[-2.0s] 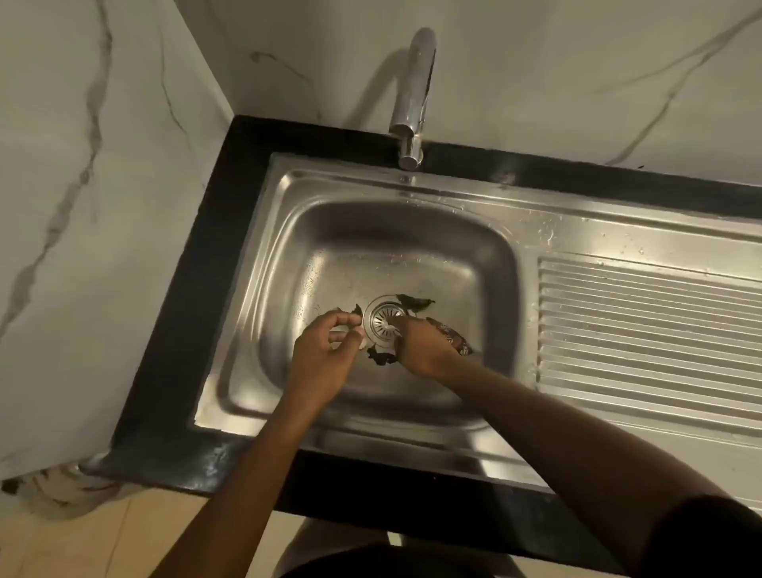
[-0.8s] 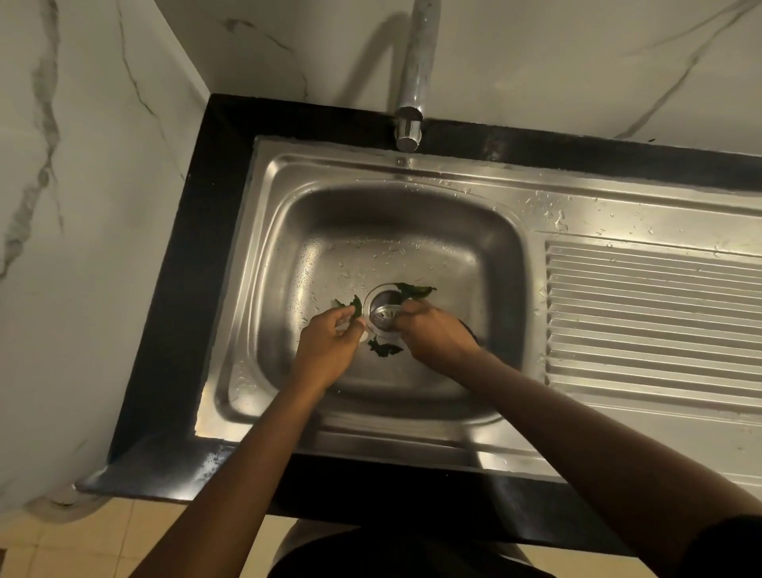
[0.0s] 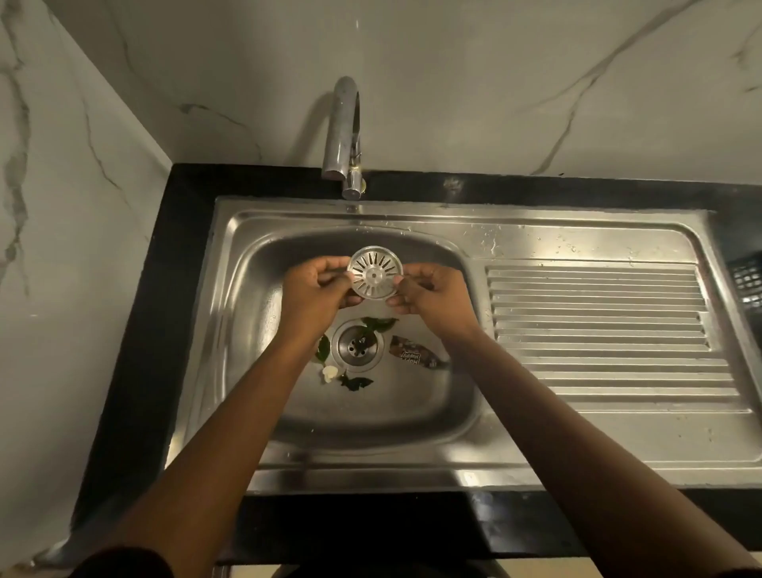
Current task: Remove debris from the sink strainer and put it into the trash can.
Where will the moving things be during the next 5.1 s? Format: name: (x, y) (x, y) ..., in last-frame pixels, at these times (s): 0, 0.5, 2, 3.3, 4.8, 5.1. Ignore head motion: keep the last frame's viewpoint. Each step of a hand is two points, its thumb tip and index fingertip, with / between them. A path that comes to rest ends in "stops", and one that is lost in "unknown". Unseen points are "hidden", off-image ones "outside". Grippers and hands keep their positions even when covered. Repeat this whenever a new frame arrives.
round metal sink strainer: (374, 273) (431, 199) stops
bunch of green leaves and scraps: (337, 373) (337, 373) (347, 377) (356, 381) (291, 434) outside
brown wrapper with a green leaf: (411, 350) (411, 350) (423, 348) (390, 353) (358, 423) (281, 540)
left hand: (348, 278)/(349, 263) (348, 284)/(348, 273) (333, 370)/(337, 353) (347, 384)/(350, 373) (300, 438)/(288, 429) (236, 564)/(220, 564)
right hand: (398, 279)/(393, 275) (440, 217)/(443, 216) (376, 341)/(368, 322) (404, 352)/(405, 349) (368, 413)/(368, 404) (294, 518)/(290, 511)

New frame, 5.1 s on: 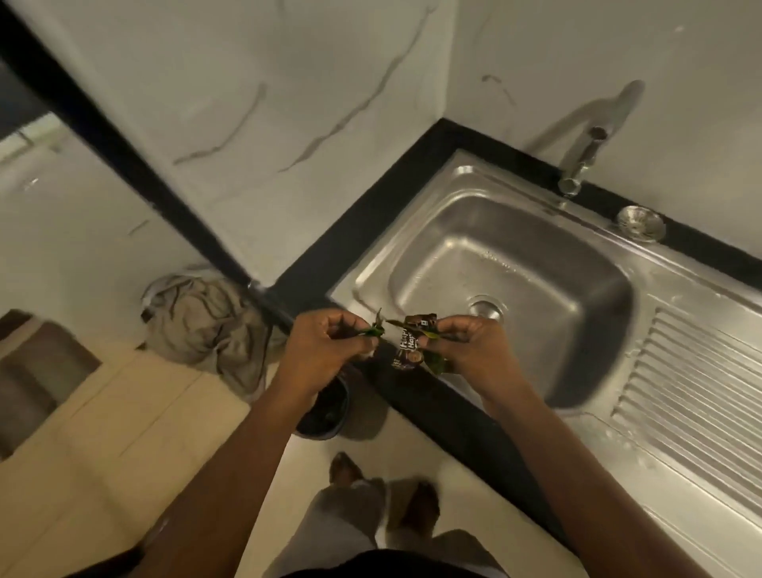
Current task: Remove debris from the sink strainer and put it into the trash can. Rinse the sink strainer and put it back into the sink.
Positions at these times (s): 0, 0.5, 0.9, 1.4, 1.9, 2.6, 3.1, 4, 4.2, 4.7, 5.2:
bunch of green leaves and scraps: (374, 329) (225, 402) (252, 422) (284, 416) hidden hidden hidden hidden hidden hidden hidden
brown wrapper with a green leaf: (416, 341) (264, 403) (285, 409) (306, 404) (313, 407) (313, 407) hidden hidden hidden hidden hidden
left hand: (373, 342)/(371, 330) (225, 416)/(221, 409) (253, 436)/(248, 434) (287, 425)/(282, 421) (279, 419)/(279, 410) (221, 399)/(227, 387) (286, 364)/(294, 353) (501, 277)/(508, 267) (520, 251)/(524, 242) (564, 176)/(551, 177) (588, 163)/(568, 172)
right hand: (421, 343)/(424, 335) (267, 402)/(275, 389) (281, 414)/(288, 405) (302, 400)/(302, 402) (311, 398)/(308, 394) (255, 389)/(251, 378) (321, 373)/(319, 360) (546, 308)/(549, 296) (557, 297)/(556, 286) (564, 271)/(562, 264) (579, 248)/(579, 238)

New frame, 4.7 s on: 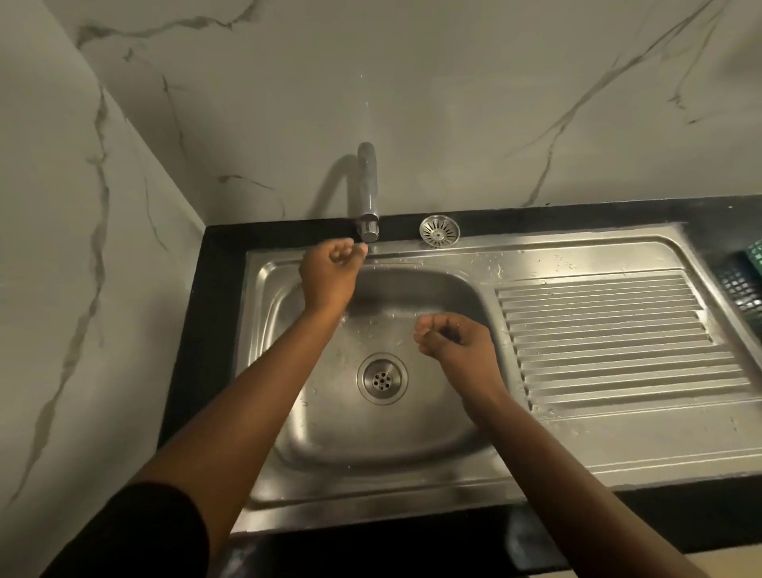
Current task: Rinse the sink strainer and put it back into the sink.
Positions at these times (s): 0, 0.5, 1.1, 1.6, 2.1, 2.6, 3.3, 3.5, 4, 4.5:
round metal sink strainer: (439, 231) (439, 231) (439, 231) (435, 231) (392, 278) (369, 305) (369, 290) (380, 292) (365, 291) (374, 286)
left hand: (364, 245)/(353, 246) (374, 217)/(365, 238) (354, 235)/(358, 236) (340, 262)/(344, 262) (359, 277)/(365, 279) (353, 311)/(352, 316) (355, 309)/(361, 311) (359, 307)/(360, 307) (343, 300)/(343, 298) (356, 291)/(358, 293)
right hand: (425, 335)/(420, 331) (419, 296)/(413, 289) (441, 243)/(444, 253) (438, 244)/(448, 246) (408, 287)/(412, 285) (391, 307)/(389, 305) (391, 280)/(384, 279) (405, 290)/(401, 285) (387, 284)/(383, 279) (401, 291)/(396, 283)

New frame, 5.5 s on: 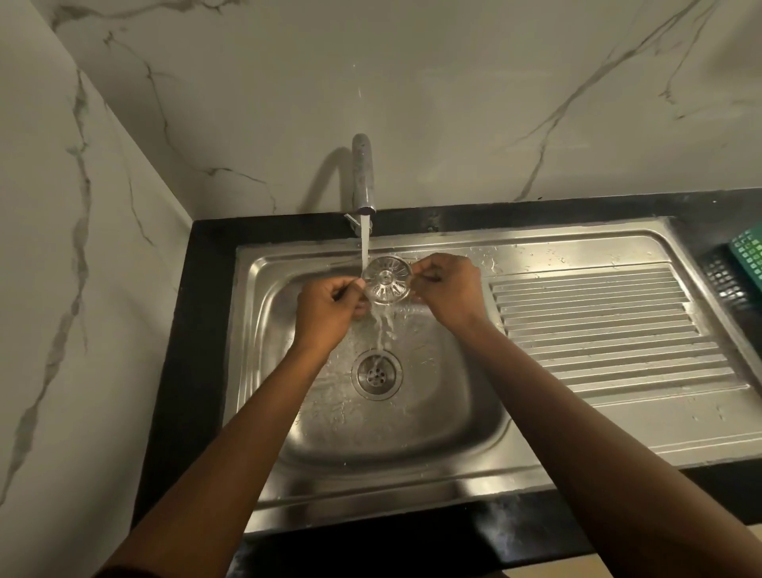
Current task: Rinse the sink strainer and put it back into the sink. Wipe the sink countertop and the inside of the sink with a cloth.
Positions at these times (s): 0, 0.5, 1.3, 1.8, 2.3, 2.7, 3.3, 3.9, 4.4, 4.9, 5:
round metal sink strainer: (387, 280) (409, 320) (408, 339) (392, 338) (379, 371) stops
left hand: (359, 283)/(369, 285) (339, 260)/(342, 250) (342, 254)/(356, 226) (348, 260)/(362, 221) (334, 340)/(343, 329) (327, 372)/(336, 361) (333, 371)/(343, 362) (386, 377)/(387, 362) (544, 386)/(555, 382) (734, 407)/(757, 404) (751, 398)/outside
right hand: (414, 281)/(413, 275) (432, 324)/(432, 326) (432, 348)/(431, 344) (414, 347)/(416, 342) (400, 372)/(400, 370) (389, 379)/(393, 375) (403, 374)/(398, 375) (418, 402)/(408, 386) (614, 411)/(600, 401) outside outside

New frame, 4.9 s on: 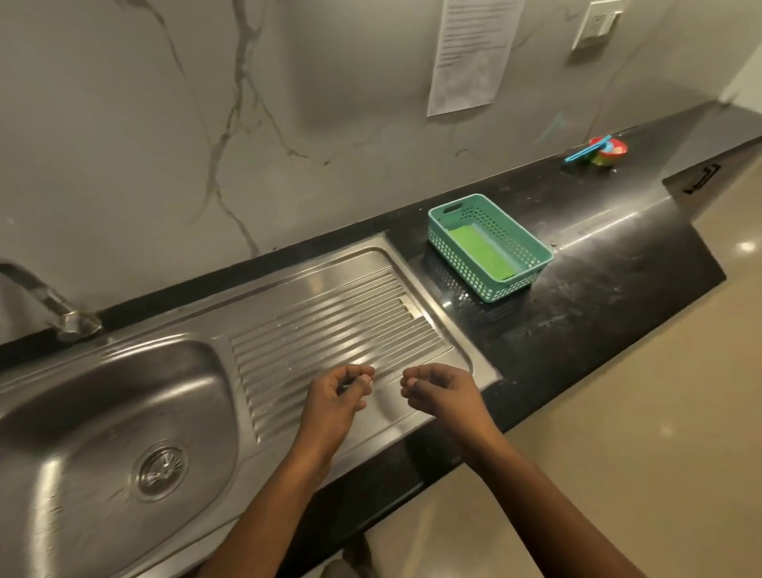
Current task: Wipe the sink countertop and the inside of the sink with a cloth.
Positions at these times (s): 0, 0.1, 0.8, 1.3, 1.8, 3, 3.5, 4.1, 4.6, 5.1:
green cleaning cloth: (481, 250) (481, 250) (481, 250) (477, 250) (480, 242) (375, 215) (383, 258) (398, 296) (378, 262) (241, 339)
left hand: (366, 377)/(374, 369) (382, 364)/(391, 355) (434, 306)/(443, 299) (421, 319)/(427, 311) (411, 313)/(417, 306) (346, 326)/(352, 317) (338, 338)/(343, 330) (333, 339)/(339, 331) (296, 351)/(304, 341) (242, 379)/(249, 367)
right hand: (414, 385)/(406, 380) (423, 369)/(416, 364) (489, 243)/(485, 237) (489, 256)/(492, 249) (486, 238)/(472, 231) (388, 222)/(369, 182) (386, 275)/(368, 257) (411, 289)/(406, 292) (360, 275)/(363, 257) (233, 362)/(215, 347)

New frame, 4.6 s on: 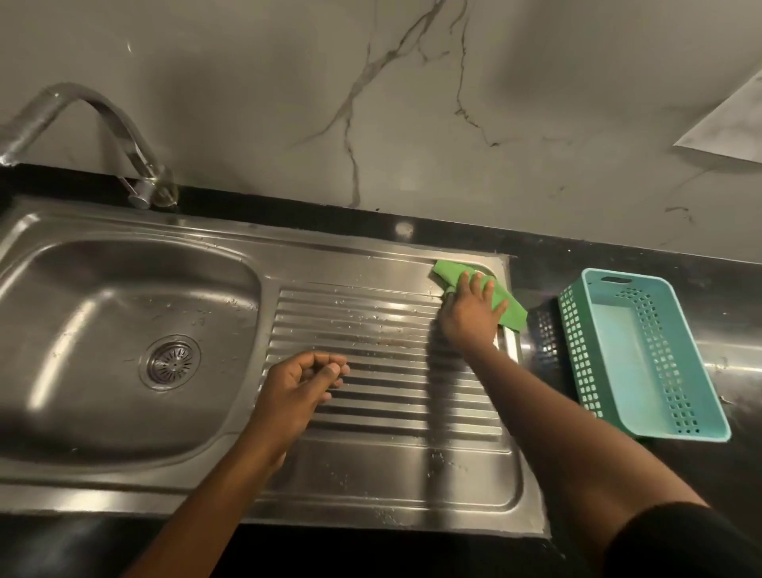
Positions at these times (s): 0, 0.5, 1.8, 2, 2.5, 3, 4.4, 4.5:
green cleaning cloth: (480, 292) (290, 292) (411, 338) (458, 344) (327, 340) (362, 372) (444, 417) (406, 416)
left hand: (329, 366)/(344, 359) (259, 360)/(273, 351) (249, 386)/(263, 376) (253, 390)/(269, 382) (210, 371)/(227, 366) (219, 359)/(236, 353) (238, 364)/(256, 359) (239, 365)/(258, 359)
right hand: (451, 297)/(466, 275) (269, 317)/(261, 289) (407, 356)/(404, 323) (453, 357)/(457, 329) (300, 359)/(322, 326) (359, 393)/(360, 354) (423, 430)/(450, 402) (380, 429)/(409, 399)

